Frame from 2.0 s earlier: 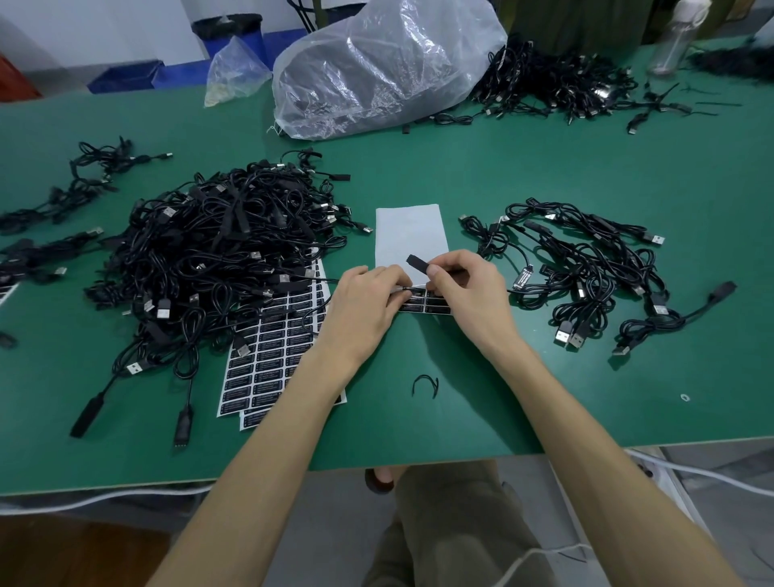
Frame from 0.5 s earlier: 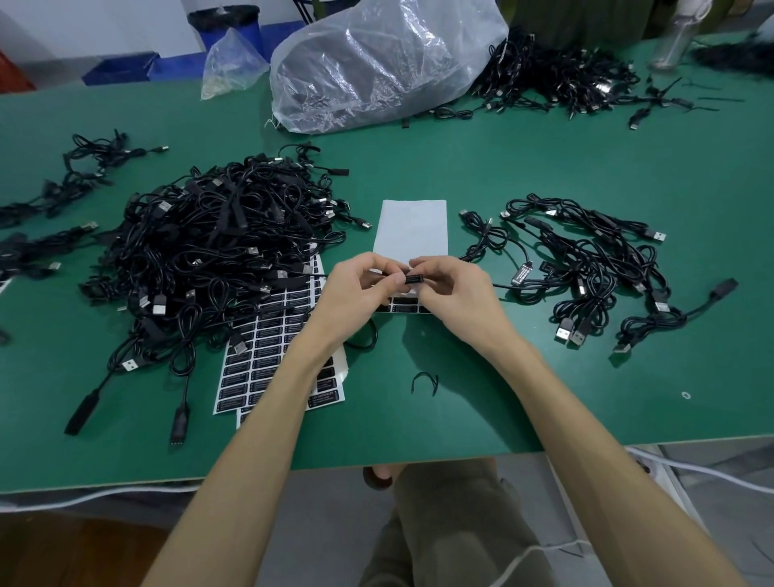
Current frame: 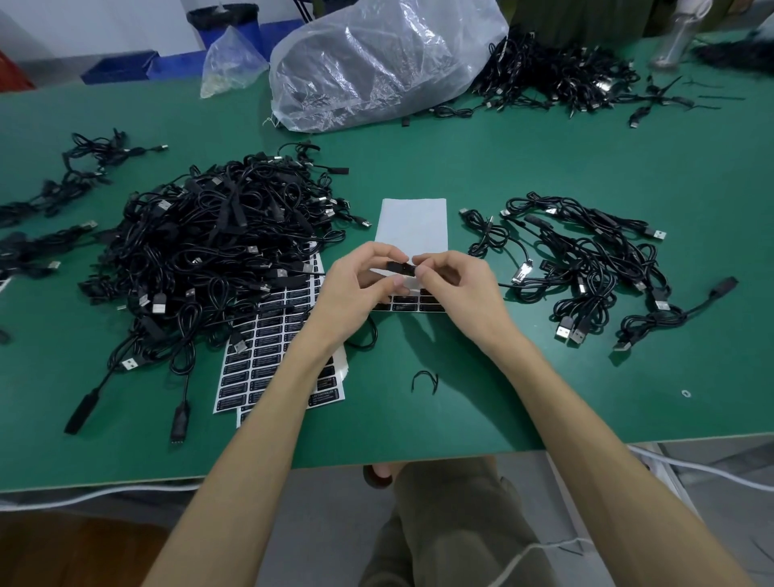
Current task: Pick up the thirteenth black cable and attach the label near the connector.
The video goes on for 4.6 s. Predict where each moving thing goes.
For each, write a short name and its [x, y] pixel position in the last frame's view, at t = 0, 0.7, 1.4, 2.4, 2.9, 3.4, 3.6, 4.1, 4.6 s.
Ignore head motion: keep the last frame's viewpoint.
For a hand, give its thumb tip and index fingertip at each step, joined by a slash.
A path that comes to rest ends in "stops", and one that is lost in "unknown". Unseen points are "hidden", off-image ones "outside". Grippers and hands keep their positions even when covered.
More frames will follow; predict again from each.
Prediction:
left hand: [400, 279]/[402, 260] [397, 276]/[400, 263] [409, 284]/[408, 266] [410, 286]/[411, 270] [408, 285]/[411, 271] [409, 284]/[410, 273] [405, 284]/[408, 274] [394, 272]/[395, 266] [403, 278]/[398, 281]
right hand: [420, 272]/[415, 277] [424, 265]/[415, 275] [423, 272]/[417, 288] [424, 275]/[416, 287] [424, 275]/[417, 282] [422, 277]/[418, 284] [417, 281]/[417, 289] [421, 278]/[430, 266] [415, 280]/[423, 271]

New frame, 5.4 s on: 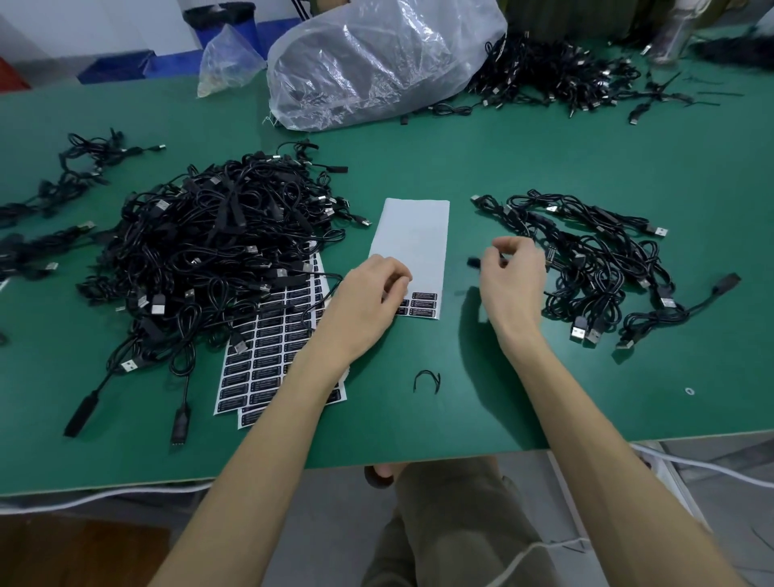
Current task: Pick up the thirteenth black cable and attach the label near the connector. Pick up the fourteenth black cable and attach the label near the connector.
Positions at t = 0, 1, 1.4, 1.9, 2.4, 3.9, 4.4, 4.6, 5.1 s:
black USB cable: [493, 261] [556, 260] stops
white backing sheet with black labels: [409, 257] [409, 257] [409, 257] [409, 257] [409, 257] [400, 248] stops
small black label: hidden [420, 292] [420, 292] [420, 292] [420, 292] hidden hidden hidden [415, 277]
left hand: [402, 279]/[408, 281] [355, 227]/[352, 224] [348, 233]/[360, 229] [343, 244]/[342, 243] [293, 200]/[270, 185] [418, 291]/[411, 270] [414, 291]/[414, 270] [410, 289]/[409, 272] [410, 283]/[406, 274]
right hand: [495, 248]/[493, 242] [478, 236]/[481, 242] [459, 241]/[464, 256] [459, 239]/[461, 255] [456, 246]/[456, 260] [443, 273]/[425, 265] [434, 278]/[419, 267] [433, 274]/[421, 257] [458, 252]/[446, 256]

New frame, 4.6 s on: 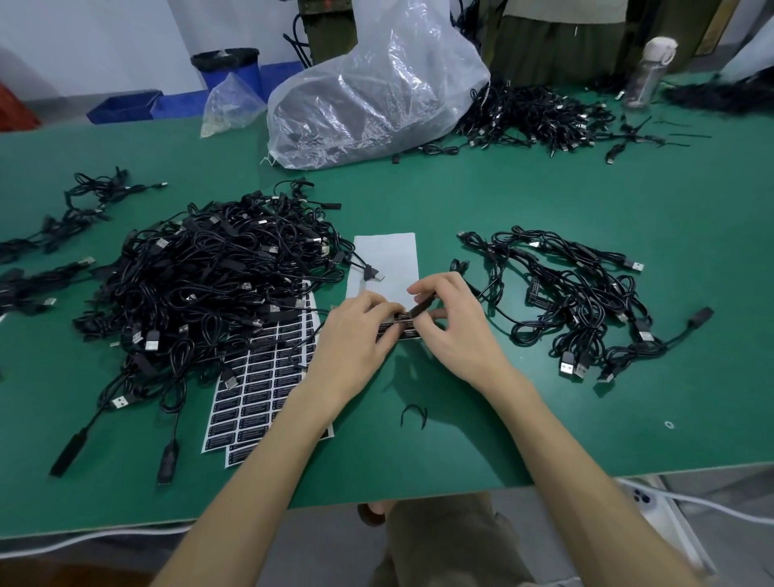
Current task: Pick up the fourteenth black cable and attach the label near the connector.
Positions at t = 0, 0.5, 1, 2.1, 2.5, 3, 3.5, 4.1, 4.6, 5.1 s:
small black label: hidden [403, 312] [399, 308] [391, 291] [386, 294] [410, 292] [408, 294] [413, 297] [402, 303] [391, 309]
left hand: [399, 323]/[398, 307] [399, 318]/[394, 309] [400, 318]/[395, 307] [397, 311]/[384, 295] [384, 314]/[378, 298] [387, 315]/[393, 290] [387, 314]/[391, 297] [386, 316]/[390, 298] [382, 309]/[392, 304] [381, 314]/[383, 318]
right hand: [420, 310]/[408, 293] [444, 288]/[432, 291] [416, 307]/[418, 301] [427, 307]/[412, 299] [408, 308]/[401, 295] [420, 295]/[418, 303] [417, 298]/[415, 306] [406, 310]/[417, 303] [394, 320]/[392, 293] [381, 328]/[388, 308]

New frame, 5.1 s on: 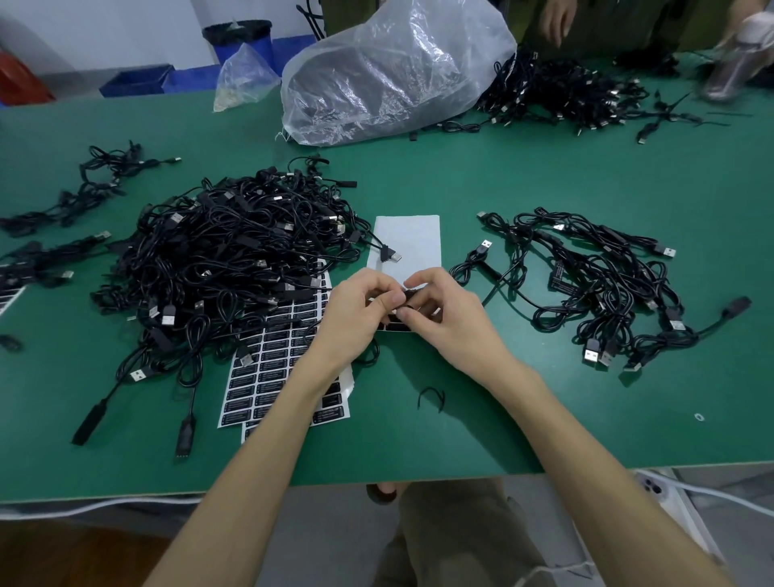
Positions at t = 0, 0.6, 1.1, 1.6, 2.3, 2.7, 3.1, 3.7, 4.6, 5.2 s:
left hand: [399, 295]/[401, 299] [405, 298]/[407, 271] [406, 286]/[402, 267] [398, 283]/[395, 266] [408, 290]/[400, 276] [410, 291]/[402, 276] [409, 292]/[404, 276] [409, 293]/[406, 276] [412, 295]/[410, 280] [409, 299]/[412, 287]
right hand: [399, 309]/[406, 289] [429, 285]/[427, 286] [423, 278]/[421, 280] [426, 277]/[419, 275] [425, 278]/[421, 277] [426, 280]/[422, 277] [427, 280]/[422, 277] [424, 280]/[420, 279] [425, 283]/[421, 281] [416, 288]/[415, 288]

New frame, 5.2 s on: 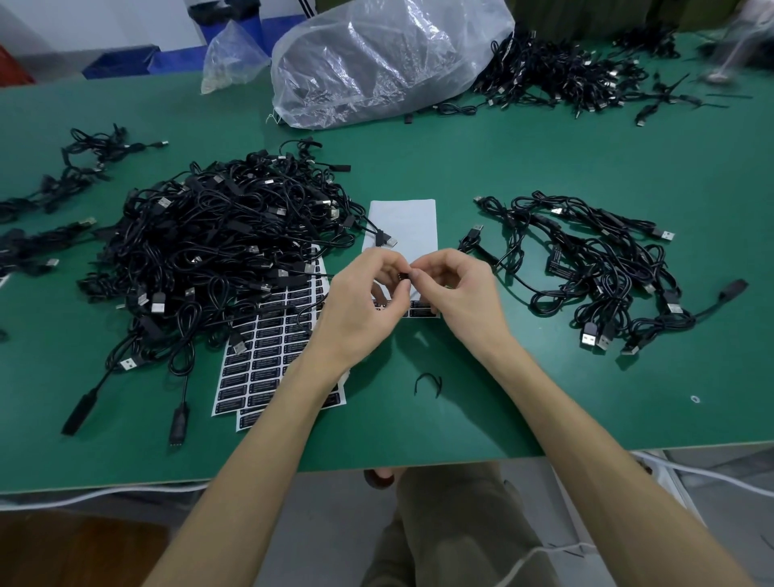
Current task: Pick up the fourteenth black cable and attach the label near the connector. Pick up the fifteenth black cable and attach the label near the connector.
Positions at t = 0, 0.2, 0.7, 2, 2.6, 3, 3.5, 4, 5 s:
black USB cable: [472, 246] [473, 246] [472, 246] [498, 232] stops
black USB cable: hidden hidden hidden [336, 220] [420, 245] [410, 269] [409, 273] [404, 267] [415, 261]
left hand: [404, 284]/[408, 272] [401, 278]/[406, 271] [379, 266]/[391, 259] [348, 216]/[332, 225] [400, 260]/[399, 261] [391, 288]/[392, 274] [399, 302]/[398, 283] [393, 301]/[398, 279] [400, 312]/[395, 297]
right hand: [411, 273]/[411, 273] [411, 275]/[410, 274] [425, 258]/[416, 254] [456, 271]/[447, 262] [440, 260]/[435, 229] [422, 270]/[415, 278] [419, 275]/[417, 280] [412, 275]/[413, 279] [422, 268]/[425, 274]

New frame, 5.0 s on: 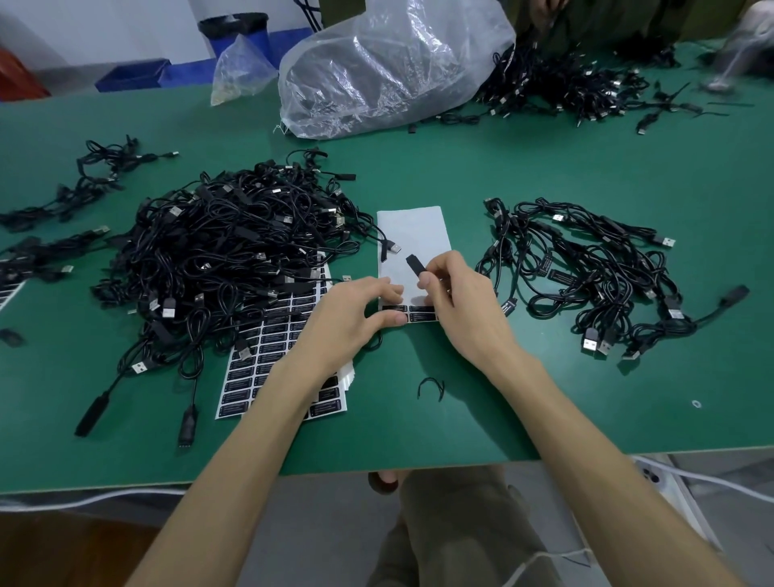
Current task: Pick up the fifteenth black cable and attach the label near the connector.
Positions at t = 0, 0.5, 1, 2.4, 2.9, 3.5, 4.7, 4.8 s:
black USB cable: [418, 267] [415, 269] [411, 279] [403, 293] [400, 297] [406, 297] [401, 289] [402, 289]
small black label: hidden [392, 305] [395, 305] [399, 292] [400, 294] [417, 265] [437, 262] [432, 263]
left hand: [403, 318]/[399, 303] [406, 315]/[400, 298] [403, 313]/[404, 306] [394, 287]/[399, 296] [395, 288]/[397, 299] [392, 301]/[393, 288] [394, 294]/[393, 282] [394, 294]/[393, 282]
right hand: [425, 274]/[428, 280] [423, 276]/[425, 283] [417, 284]/[421, 289] [415, 297]/[408, 296] [406, 292]/[409, 294] [426, 267]/[429, 274] [422, 273]/[441, 270] [419, 278]/[436, 272]

